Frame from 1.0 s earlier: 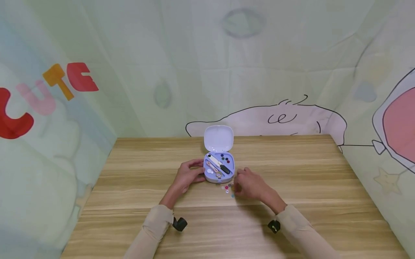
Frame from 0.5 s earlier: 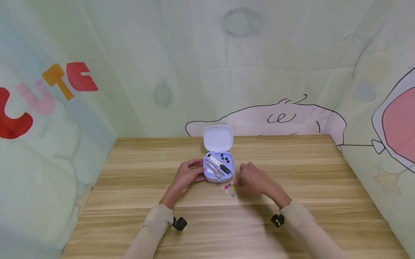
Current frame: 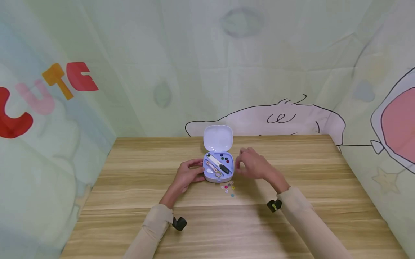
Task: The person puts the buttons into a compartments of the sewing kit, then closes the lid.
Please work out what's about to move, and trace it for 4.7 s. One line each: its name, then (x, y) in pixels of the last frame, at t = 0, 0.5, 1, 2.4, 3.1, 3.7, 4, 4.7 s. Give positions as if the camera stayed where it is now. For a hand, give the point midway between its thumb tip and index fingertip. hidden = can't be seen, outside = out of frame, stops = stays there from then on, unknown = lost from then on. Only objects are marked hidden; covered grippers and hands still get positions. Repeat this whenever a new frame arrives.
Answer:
dark purple button: (236, 171) (230, 159) stops
right hand: (229, 170) (222, 160) (221, 159) (231, 166) (230, 180) (225, 187) stops

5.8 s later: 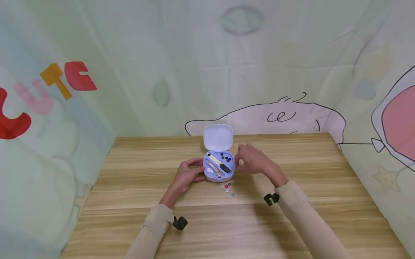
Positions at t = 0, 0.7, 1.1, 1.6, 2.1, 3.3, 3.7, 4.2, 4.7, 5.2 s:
yellow button: (236, 168) (231, 161) (232, 166) stops
pale pink button: (232, 181) (232, 181) (232, 181) (232, 181) (232, 181) (232, 182) (232, 181) (233, 181) (239, 173) (235, 163)
right hand: (228, 168) (223, 162) (223, 159) (227, 160) (231, 166) (224, 181) (224, 180) (226, 181) (231, 174) (227, 163)

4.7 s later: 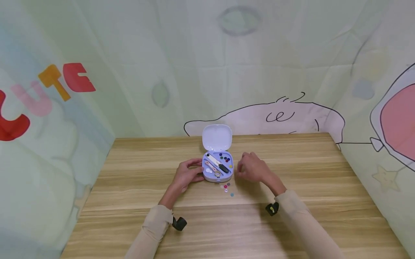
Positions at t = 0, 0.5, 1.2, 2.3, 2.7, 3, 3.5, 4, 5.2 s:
pale pink button: (237, 173) (234, 164) (228, 159) (229, 163) stops
right hand: (230, 174) (226, 163) (220, 160) (224, 161) (226, 168) (226, 174) (224, 186) (224, 193) (224, 193)

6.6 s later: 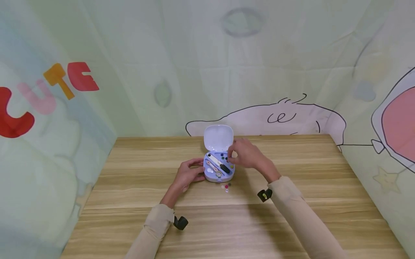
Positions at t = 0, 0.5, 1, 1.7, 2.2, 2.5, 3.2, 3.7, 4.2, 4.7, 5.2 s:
right hand: (220, 160) (220, 158) (221, 157) (223, 166) (223, 178) (223, 183) (221, 186) (221, 185) (222, 185) (228, 189) (229, 187)

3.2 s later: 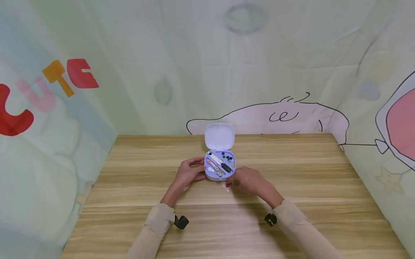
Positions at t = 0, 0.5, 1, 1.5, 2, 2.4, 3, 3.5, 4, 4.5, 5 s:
gray-green button: (230, 183) (230, 183) (231, 183) (232, 184) (235, 182) (237, 171) (233, 158) (229, 155) (227, 155) stops
right hand: (222, 186) (222, 184) (223, 184) (229, 189) (230, 186) (230, 174) (225, 160) (222, 156) (219, 155) (219, 153) (222, 156)

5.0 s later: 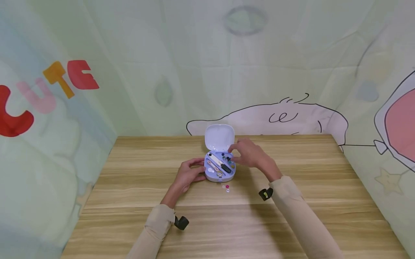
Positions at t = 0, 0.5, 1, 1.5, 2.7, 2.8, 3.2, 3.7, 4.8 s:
white button: (228, 191) (228, 191) (228, 191) (228, 191) (227, 190) (227, 190) (227, 189) (224, 183) (228, 158)
right hand: (222, 157) (223, 163) (223, 175) (220, 188) (220, 189) (220, 189) (223, 190) (218, 186) (221, 159)

